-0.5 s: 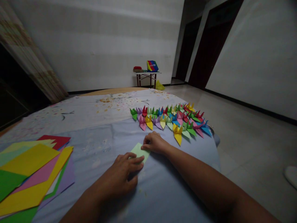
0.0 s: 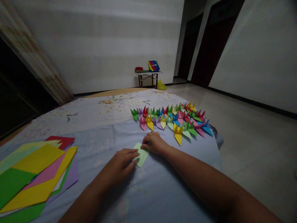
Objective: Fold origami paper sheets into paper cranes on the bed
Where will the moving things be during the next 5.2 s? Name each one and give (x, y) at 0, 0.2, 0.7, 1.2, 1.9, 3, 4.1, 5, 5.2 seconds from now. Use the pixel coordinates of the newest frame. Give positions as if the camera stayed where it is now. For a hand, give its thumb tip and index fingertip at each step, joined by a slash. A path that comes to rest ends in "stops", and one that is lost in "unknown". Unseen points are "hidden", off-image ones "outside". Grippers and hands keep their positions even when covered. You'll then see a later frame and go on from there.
left hand: (137, 162)/(141, 156) (138, 166)/(143, 159) (137, 164)/(141, 154) (133, 159)/(137, 154) (135, 155)/(136, 152) (132, 157)/(134, 154) (134, 152)/(135, 154) (137, 152)/(136, 153) (137, 156)/(138, 156)
right hand: (141, 147)/(144, 145) (139, 148)/(142, 145) (138, 146)/(139, 145) (139, 151)/(139, 149) (141, 161)/(141, 157) (144, 161)/(141, 159) (145, 162)/(140, 157) (145, 154)/(139, 151) (145, 154)/(139, 151)

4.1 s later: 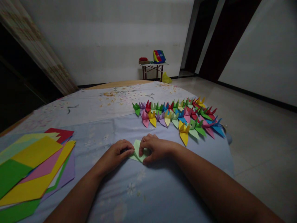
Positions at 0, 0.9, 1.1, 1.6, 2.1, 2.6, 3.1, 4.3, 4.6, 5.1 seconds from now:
left hand: (134, 151)/(135, 153) (137, 151)/(137, 152) (137, 156)/(139, 155) (138, 165)/(140, 153) (136, 167)/(139, 151) (135, 171)/(141, 154) (140, 157)/(142, 155) (146, 165)/(143, 155) (144, 168)/(142, 154) (141, 162)/(142, 154)
right hand: (146, 163)/(141, 157) (146, 154)/(140, 150) (146, 154)/(140, 150) (145, 154)/(141, 149) (145, 155)/(142, 148) (146, 155)/(143, 148) (146, 154)/(143, 148) (146, 155)/(142, 147) (146, 154)/(143, 148) (145, 155)/(144, 145)

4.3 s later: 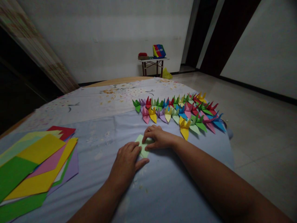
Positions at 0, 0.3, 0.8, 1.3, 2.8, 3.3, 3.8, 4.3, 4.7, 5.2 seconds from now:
left hand: (147, 160)/(143, 151) (145, 163)/(143, 150) (142, 157)/(143, 150) (141, 158)/(143, 149) (142, 164)/(141, 149) (144, 169)/(143, 153) (145, 171)/(145, 155) (147, 177)/(148, 161) (144, 161)/(142, 147) (142, 160)/(141, 147)
right hand: (146, 150)/(143, 143) (147, 150)/(143, 144) (146, 151)/(144, 141) (146, 151)/(144, 142) (141, 147)/(140, 143) stops

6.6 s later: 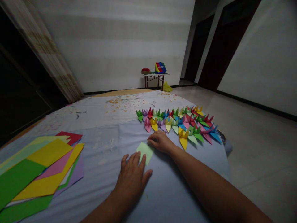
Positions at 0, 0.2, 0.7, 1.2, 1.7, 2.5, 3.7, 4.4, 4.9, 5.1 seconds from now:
left hand: (150, 169)/(147, 157) (148, 167)/(146, 157) (147, 167)/(146, 157) (142, 160)/(142, 149) (139, 149)/(138, 148) (139, 150)/(138, 150) (139, 149)/(139, 150) (140, 150)/(138, 145) (139, 148)/(139, 148) (137, 148)/(140, 149)
right hand: (148, 142)/(148, 141) (147, 147)/(148, 146) (147, 147)/(147, 146) (147, 146)/(145, 143) (143, 147)/(141, 145) (141, 150)/(140, 147) (141, 149)/(142, 148) (142, 145)/(143, 148) stops

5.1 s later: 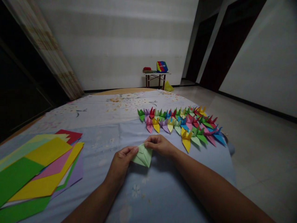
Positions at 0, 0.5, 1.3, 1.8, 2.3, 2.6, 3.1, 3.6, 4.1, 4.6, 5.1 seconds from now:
light green folded origami paper: (143, 155) (141, 155) (141, 160) (142, 158) (140, 155) (142, 154) (142, 151) (142, 152) (140, 150) (139, 153) (138, 156)
left hand: (139, 148)/(141, 150) (140, 150)/(140, 147) (140, 151)/(140, 152) (139, 150)/(140, 149) (136, 147)/(135, 142) (138, 148)/(138, 143) (134, 148)/(133, 145) (140, 151)/(135, 145) (141, 151)/(135, 140) (138, 149)/(133, 138) (136, 149)/(134, 141)
right hand: (144, 145)/(146, 147) (143, 145)/(145, 147) (140, 151)/(143, 152) (143, 146)/(145, 150) (143, 149)/(140, 142) (143, 145)/(143, 144) (145, 141)/(145, 142) (142, 143)/(143, 143) (144, 142)/(139, 145) (143, 146)/(141, 139) (146, 153)/(141, 148)

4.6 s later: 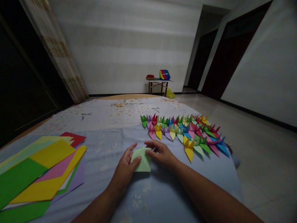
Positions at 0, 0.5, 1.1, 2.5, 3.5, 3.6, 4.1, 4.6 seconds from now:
light green folded origami paper: (142, 160) (141, 162) (145, 166) (142, 168) (143, 164) stops
left hand: (142, 155)/(136, 144) (140, 155)/(137, 147) (142, 167)/(146, 164) (141, 177)/(147, 167) (143, 180)/(148, 180) (143, 180)/(147, 181) (143, 180)/(149, 179) (143, 180)/(149, 182)
right hand: (146, 152)/(144, 145) (149, 160)/(144, 154) (156, 165)/(149, 163) (146, 161)/(146, 160) (148, 160)/(149, 157) (149, 158)/(150, 157) (149, 160)/(149, 158) (148, 163)/(149, 158)

